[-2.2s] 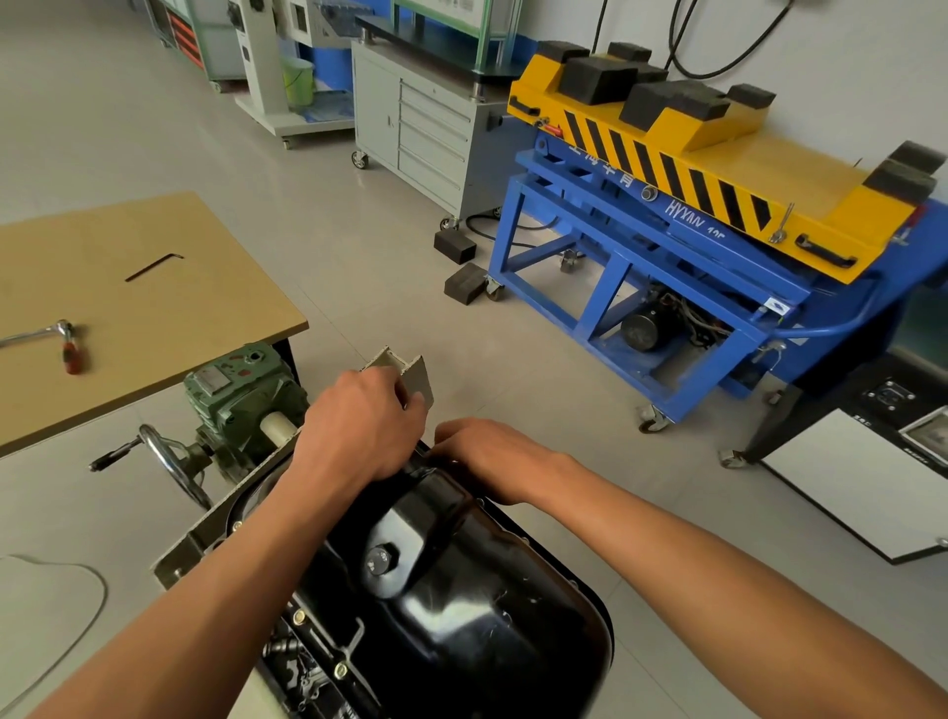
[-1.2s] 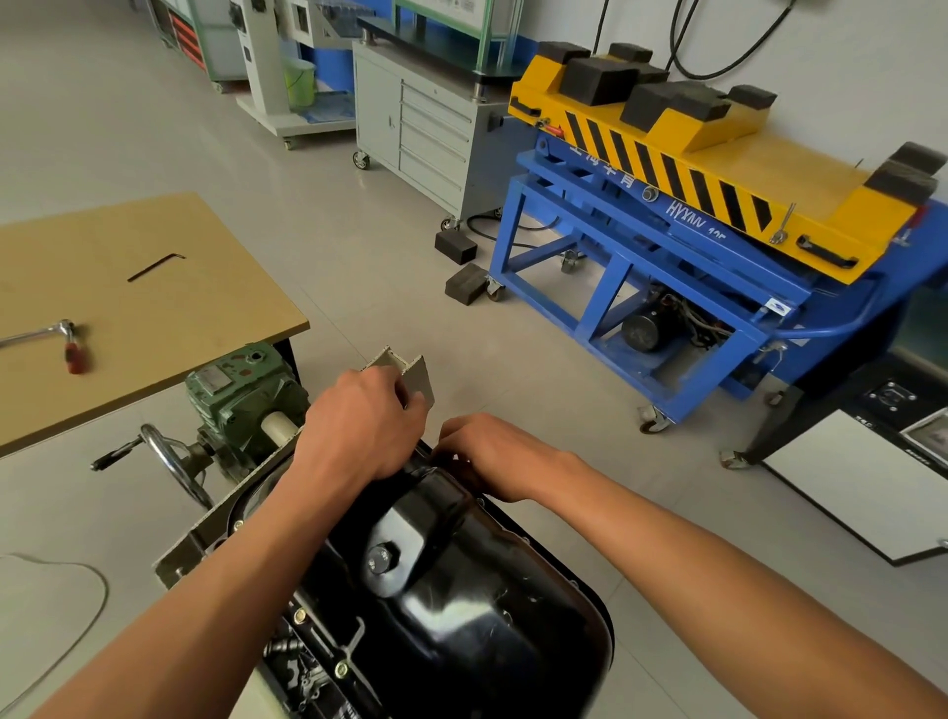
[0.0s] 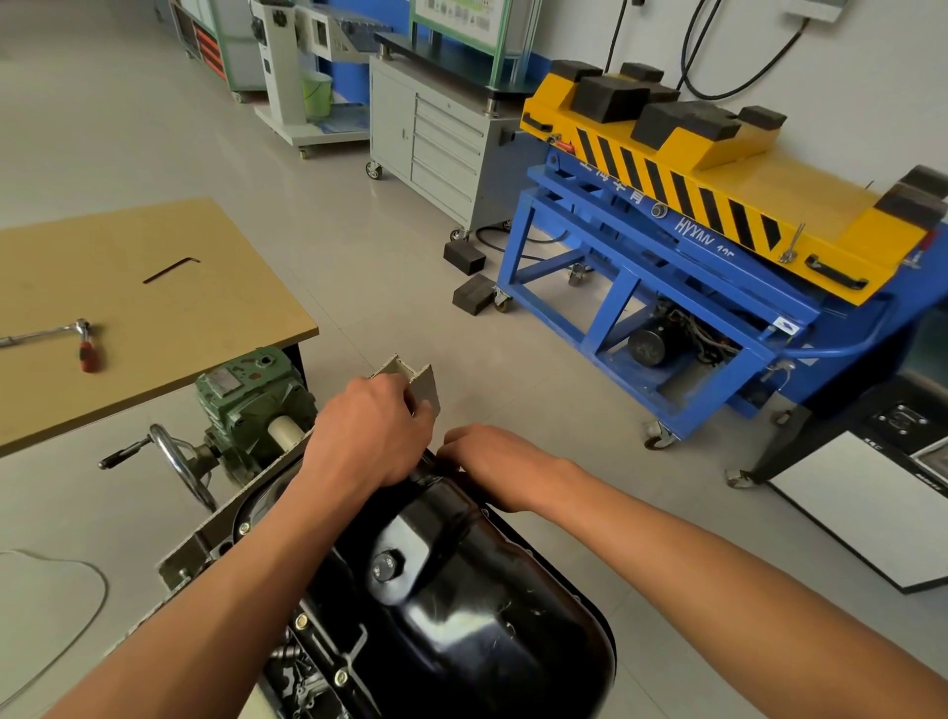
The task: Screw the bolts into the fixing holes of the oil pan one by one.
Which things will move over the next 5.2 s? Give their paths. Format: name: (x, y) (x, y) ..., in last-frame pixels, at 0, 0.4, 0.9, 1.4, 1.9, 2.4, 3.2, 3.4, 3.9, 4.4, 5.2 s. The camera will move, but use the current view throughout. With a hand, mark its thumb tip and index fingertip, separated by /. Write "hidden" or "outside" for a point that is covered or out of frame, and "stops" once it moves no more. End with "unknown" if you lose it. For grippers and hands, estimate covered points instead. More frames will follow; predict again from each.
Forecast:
left hand: (424, 395)/(408, 412) (425, 393)/(406, 408) (425, 393)/(408, 411) (424, 398)/(407, 415) (427, 396)/(408, 412) (427, 396)/(409, 411) (426, 396)/(407, 407) (423, 397)/(408, 407) (423, 401)/(406, 412) (404, 474)/(413, 426) (400, 466)/(411, 443)
right hand: (453, 470)/(453, 476) (447, 470)/(447, 474) (452, 474)/(447, 476) (449, 472)/(456, 476) (453, 468)/(449, 470) (445, 467)/(438, 463) (445, 468)/(435, 465) (440, 471)/(430, 466) (445, 471)/(435, 466) (574, 572)/(550, 559) (546, 584)/(542, 589)

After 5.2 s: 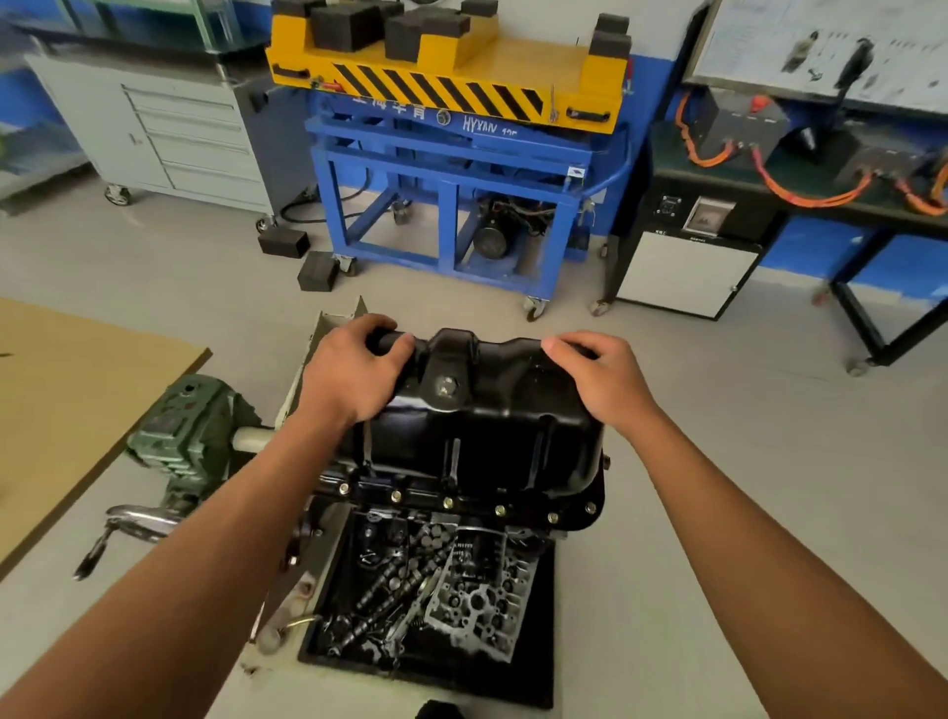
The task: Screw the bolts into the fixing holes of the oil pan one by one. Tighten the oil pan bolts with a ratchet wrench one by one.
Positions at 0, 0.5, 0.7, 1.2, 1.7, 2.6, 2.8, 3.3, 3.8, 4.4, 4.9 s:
red-handled ratchet wrench with socket extension: outside outside outside outside outside (186, 159) (373, 168) (428, 240) (439, 235) (444, 289) (450, 302)
left hand: (409, 335)/(400, 330) (356, 322)/(349, 320) (149, 330)/(149, 334) outside outside (92, 175)/(75, 220) (294, 148)/(280, 198) (418, 183)/(415, 231) (424, 229)/(397, 255) (447, 248)/(424, 276) (446, 264)/(427, 297)
right hand: (543, 337)/(540, 349) (396, 308)/(400, 316) (185, 293)/(187, 296) outside outside (154, 131)/(188, 121) (374, 173)/(426, 180) (420, 241)/(454, 289) (460, 219)/(451, 223) (438, 300)/(465, 305) (458, 316)/(483, 317)

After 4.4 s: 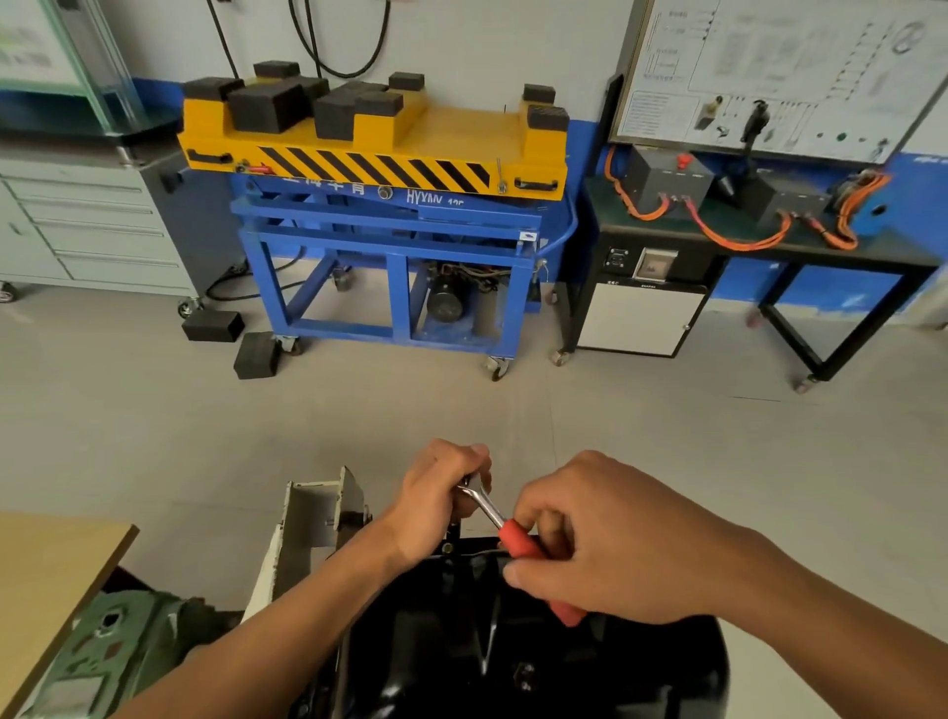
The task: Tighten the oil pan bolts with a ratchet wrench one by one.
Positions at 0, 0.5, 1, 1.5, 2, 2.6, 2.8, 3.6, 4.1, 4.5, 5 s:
red-handled ratchet wrench with socket extension: (492, 513) (496, 516) (485, 461) (450, 454) (481, 501) (458, 446) (442, 454) (465, 528) (498, 474) (471, 448) (490, 508)
left hand: (489, 455)/(461, 496) (485, 470)/(464, 515) (500, 478)/(450, 524) (502, 498)/(440, 528) (467, 454)/(447, 498) (485, 456)/(441, 519) (517, 514)/(445, 533) (474, 448)/(456, 501) (500, 456)/(460, 513) (496, 454)/(446, 511) (498, 456)/(473, 492)
right hand: (505, 562)/(544, 564) (523, 559)/(565, 567) (505, 439)/(486, 449) (435, 422)/(412, 422) (499, 596)/(521, 589) (482, 408)/(447, 426) (438, 418)/(404, 431) (458, 613)/(528, 622) (559, 457)/(567, 463) (518, 417)/(505, 431) (486, 577)/(557, 585)

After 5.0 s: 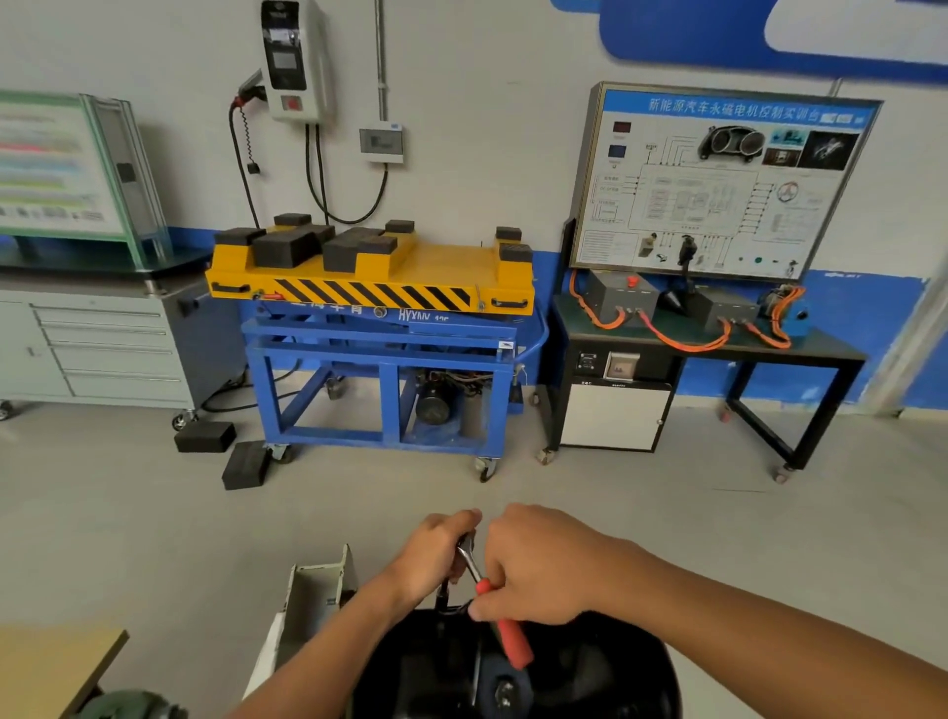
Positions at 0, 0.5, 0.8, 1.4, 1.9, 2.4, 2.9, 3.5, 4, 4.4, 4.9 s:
red-handled ratchet wrench with socket extension: (477, 577) (462, 522) (466, 519) (483, 543) (454, 530) (473, 577) (467, 524) (479, 549) (494, 557) (460, 534) (486, 539)
left hand: (480, 516)/(460, 548) (482, 512)/(445, 556) (485, 530)/(443, 554) (455, 512)/(441, 539) (472, 491)/(438, 547) (465, 506)/(465, 539) (468, 491)/(449, 550) (473, 500)/(452, 548) (472, 505)/(456, 555) (478, 491)/(445, 555) (481, 508)/(459, 553)
right hand: (471, 603)/(526, 602) (478, 482)/(487, 493) (498, 492)/(504, 503) (484, 560)/(528, 535) (470, 495)/(487, 502) (459, 600)/(507, 586) (507, 487)/(508, 502) (479, 551)/(526, 560) (505, 576)/(524, 563) (496, 496)/(485, 508) (500, 548)/(522, 556)

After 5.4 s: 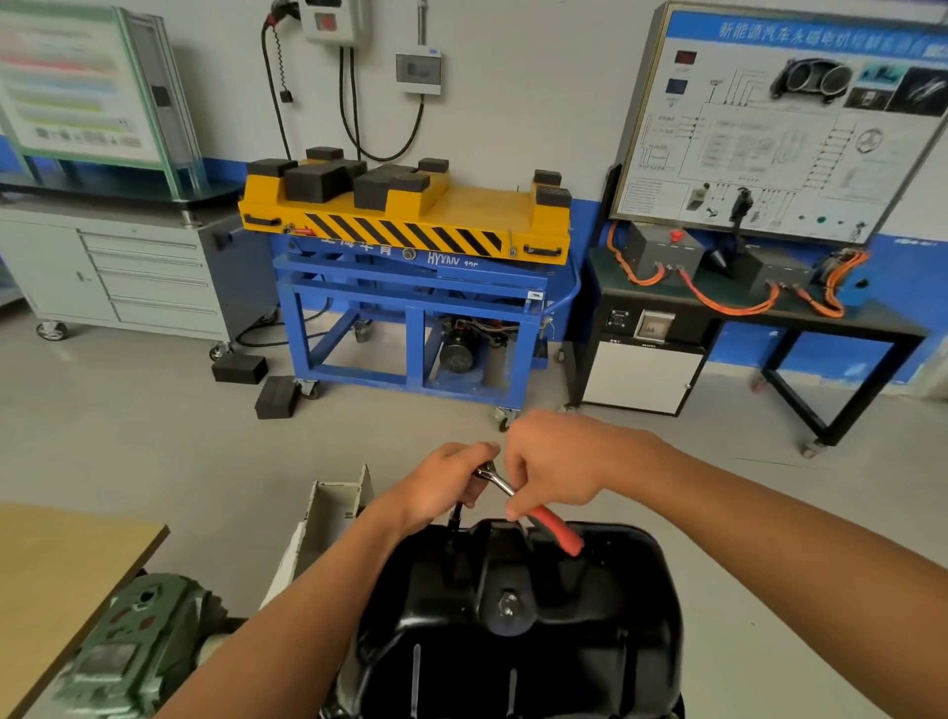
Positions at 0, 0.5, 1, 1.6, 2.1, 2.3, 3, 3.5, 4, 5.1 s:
red-handled ratchet wrench with socket extension: (507, 489) (481, 453) (498, 450) (490, 495) (487, 453) (488, 453) (490, 465) (485, 455) (497, 487) (475, 496)
left hand: (496, 447)/(489, 477) (498, 440)/(462, 485) (500, 444)/(461, 477) (479, 439)/(486, 463) (488, 430)/(504, 463) (481, 430)/(492, 451) (492, 435)/(512, 463) (484, 423)/(487, 442) (478, 442)/(498, 454) (472, 438)/(492, 448)
right hand: (500, 513)/(531, 501) (505, 430)/(502, 435) (506, 450)/(534, 457) (480, 514)/(528, 503) (507, 436)/(513, 449) (504, 459)/(514, 456) (518, 458)/(525, 462) (501, 468)/(527, 472) (500, 503)/(517, 495) (467, 509)/(506, 499)

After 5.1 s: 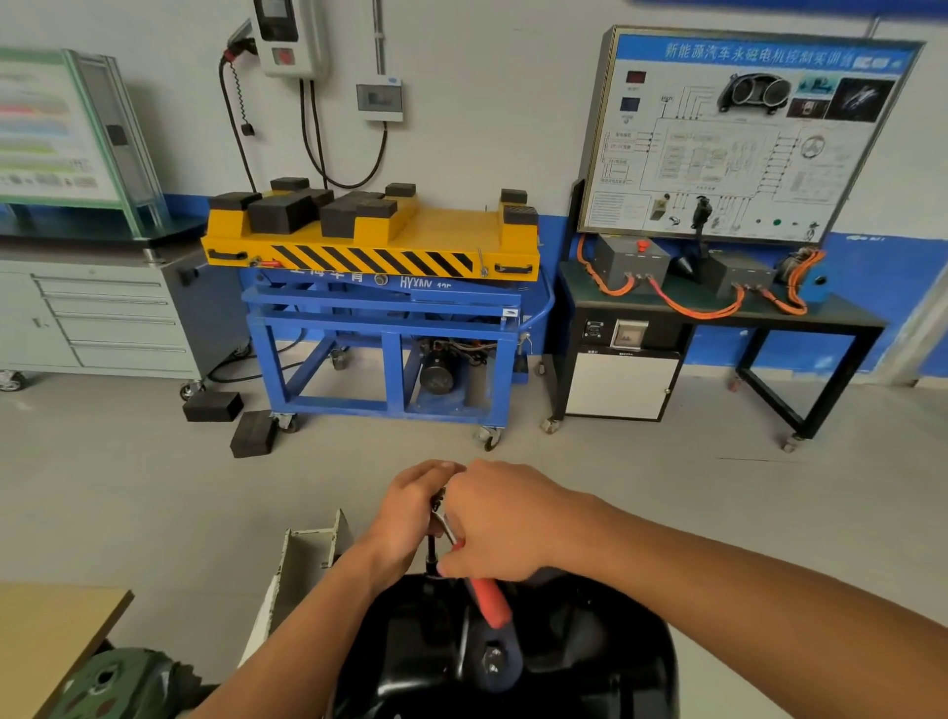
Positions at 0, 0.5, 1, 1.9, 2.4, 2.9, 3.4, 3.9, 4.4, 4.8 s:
red-handled ratchet wrench with socket extension: (452, 540) (462, 489) (471, 483) (459, 483) (467, 495) (456, 557) (437, 492) (467, 490) (433, 562) (468, 532)
left hand: (447, 475)/(468, 485) (464, 460)/(486, 491) (465, 464)/(465, 457) (464, 456)/(486, 491) (464, 452)/(474, 476) (450, 457)/(477, 481) (450, 440)/(482, 478) (472, 453)/(482, 477) (462, 473)/(472, 478) (450, 473)/(475, 481)
right hand: (442, 557)/(482, 544) (491, 468)/(488, 479) (483, 498)/(506, 492) (495, 464)/(488, 475) (484, 496)/(508, 498) (440, 571)/(478, 569) (465, 454)/(472, 466) (481, 488)/(482, 486) (405, 596)/(477, 579) (482, 563)/(508, 557)

